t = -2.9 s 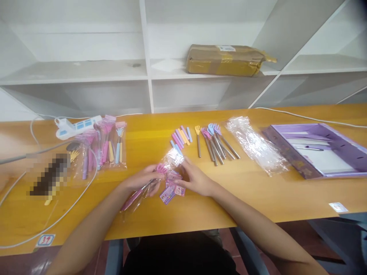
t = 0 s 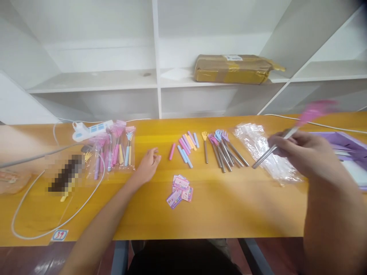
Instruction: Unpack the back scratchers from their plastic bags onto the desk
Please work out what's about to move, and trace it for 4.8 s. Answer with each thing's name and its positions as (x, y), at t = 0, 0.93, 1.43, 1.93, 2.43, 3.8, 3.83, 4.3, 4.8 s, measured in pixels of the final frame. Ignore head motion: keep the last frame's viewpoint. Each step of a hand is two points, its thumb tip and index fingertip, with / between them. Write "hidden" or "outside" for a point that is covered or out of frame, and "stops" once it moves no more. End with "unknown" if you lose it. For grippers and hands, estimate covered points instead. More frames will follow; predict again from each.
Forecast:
blue back scratcher: (128, 147) (160, 153) (159, 190) (157, 194) (158, 193) (184, 176) (184, 176) (186, 177) hidden
clear plastic bag: (128, 148) (165, 148) (160, 191) (159, 195) (161, 194) (202, 160) (203, 156) (225, 147) (264, 148)
blue handle grip: (127, 156) (135, 183) (142, 205) (140, 208) (143, 205) (174, 183) (174, 184) (176, 183) hidden
pink label card: (131, 129) (185, 132) (185, 165) (188, 170) (188, 169) (163, 212) stops
left hand: (159, 156)/(157, 149) (155, 163)/(164, 152) (180, 181)/(181, 170) (178, 187)/(183, 170) (178, 187)/(182, 168) (182, 189)/(178, 193) (182, 190)/(177, 194) (186, 190)/(183, 193) unknown

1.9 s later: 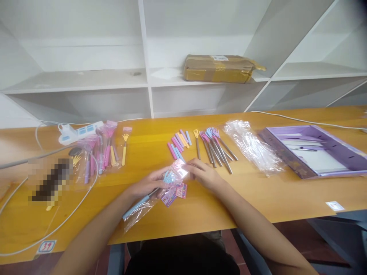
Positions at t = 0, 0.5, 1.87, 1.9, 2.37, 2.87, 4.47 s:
blue back scratcher: (150, 194) (152, 193) (177, 174) (177, 174) (179, 175) hidden hidden
clear plastic bag: (153, 195) (154, 194) (193, 157) (194, 153) (214, 143) (250, 143) hidden
blue handle grip: (134, 209) (137, 206) (167, 182) (167, 182) (169, 181) hidden (166, 153)
pink label card: (180, 168) (180, 167) (157, 211) stops
left hand: (171, 185)/(176, 168) (171, 185)/(175, 167) (176, 187)/(172, 192) (176, 188)/(171, 192) (179, 187)/(176, 191) unknown
right hand: (192, 169)/(182, 169) (185, 163)/(184, 165) (207, 141)/(203, 145) (202, 144)/(199, 148) (214, 141)/(209, 145) (260, 128)/(262, 127) unknown

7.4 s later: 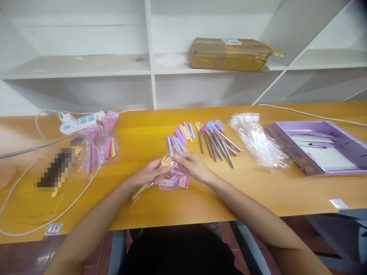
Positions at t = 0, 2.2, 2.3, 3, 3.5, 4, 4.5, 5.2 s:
yellow back scratcher: (152, 177) hidden (259, 127) (224, 144) (229, 140) stops
pink back scratcher: hidden hidden hidden (106, 140) (169, 173) (155, 185) (155, 187) (151, 179)
clear plastic bag: hidden hidden hidden (106, 138) (170, 172) (159, 182) (160, 183) (159, 172)
yellow handle grip: (139, 192) (169, 147) stops
pink handle grip: hidden hidden hidden hidden (150, 194) (137, 199) (139, 198) (134, 194)
pink label card: hidden hidden hidden (112, 116) (190, 145) (182, 156) (184, 160) (198, 150)
left hand: (170, 168)/(168, 170) (159, 153)/(154, 142) (158, 153)/(153, 142) (109, 140)/(103, 135) (169, 184)/(176, 167) (174, 174)/(178, 165) (175, 178)/(178, 165) (168, 171)/(173, 163)

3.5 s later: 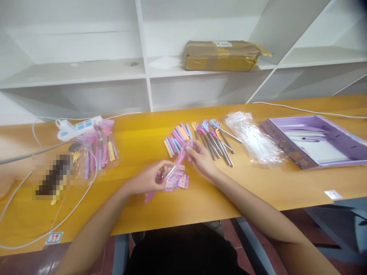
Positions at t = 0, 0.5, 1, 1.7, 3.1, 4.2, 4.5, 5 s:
pink back scratcher: (168, 174) (155, 186) (155, 188) (150, 181) (179, 164) (217, 182) (227, 156) (236, 131)
clear plastic bag: (169, 173) (159, 183) (160, 184) (159, 174) hidden hidden hidden hidden
pink handle grip: (151, 196) (138, 202) (139, 200) (135, 197) (168, 173) (186, 187) (172, 192) (164, 149)
pink label card: (188, 145) (180, 157) (182, 160) (195, 150) hidden hidden hidden hidden
left hand: (169, 185)/(175, 167) (173, 175)/(177, 166) (175, 179)/(177, 166) (167, 172)/(172, 164) (173, 175)/(175, 179) (189, 190)/(185, 195) (172, 194)/(169, 204) (154, 151)/(150, 141)
right hand: (186, 148)/(186, 146) (186, 154)/(186, 146) (186, 158)/(185, 147) (196, 147)/(195, 153) unknown

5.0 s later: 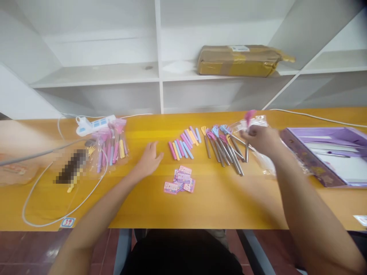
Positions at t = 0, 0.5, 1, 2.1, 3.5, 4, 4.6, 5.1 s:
pink back scratcher: (248, 137) (237, 144) hidden hidden hidden hidden hidden hidden
pink back scratcher: (116, 145) (117, 146) (169, 177) (161, 188) (177, 177) (188, 185) (217, 203) (262, 167)
clear plastic bag: (117, 144) (118, 143) (169, 182) (167, 185) (271, 146) hidden hidden hidden
pink handle grip: (115, 156) (116, 159) hidden (145, 198) (161, 193) (170, 188) (185, 210) (177, 195)
pink label card: hidden (120, 124) (190, 151) (189, 166) hidden hidden hidden hidden
left hand: (161, 151)/(158, 141) (121, 142)/(116, 141) (169, 182)/(179, 165) (168, 193)/(183, 175) (176, 183)/(179, 186) (179, 190)/(177, 191) (181, 214)/(177, 220) (180, 197)/(174, 207)
right hand: (239, 134)/(251, 140) (232, 135)/(237, 142) (191, 158)/(191, 153) (197, 159)/(196, 163) (267, 126)/(270, 133) (176, 184)/(179, 201) (218, 191)/(227, 211) (280, 138)/(270, 161)

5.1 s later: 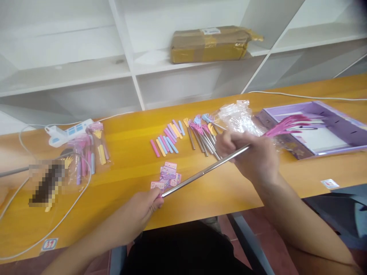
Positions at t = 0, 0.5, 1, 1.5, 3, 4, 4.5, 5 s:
pink back scratcher: (229, 158) (194, 171) (335, 137) hidden hidden hidden hidden hidden
yellow back scratcher: (100, 147) (100, 147) (100, 147) (100, 147) (146, 188) (138, 182) (161, 171) (166, 164)
clear plastic bag: (101, 146) (101, 146) (101, 146) (101, 146) (149, 185) (145, 178) (197, 119) (249, 128)
pink handle grip: (156, 198) (158, 208) (160, 218) (153, 149) stops
pink label card: (97, 126) (97, 126) (97, 126) (97, 126) (170, 157) (167, 169) hidden hidden
left hand: (161, 199)/(156, 209) (174, 189)/(173, 198) (165, 209)/(158, 223) (156, 160)/(153, 147) (168, 176)/(170, 157) (157, 168)/(153, 173) (162, 186)/(165, 188) (164, 175)/(172, 173)
right hand: (243, 126)/(240, 148) (180, 169)/(162, 180) (344, 111)/(324, 143) unknown

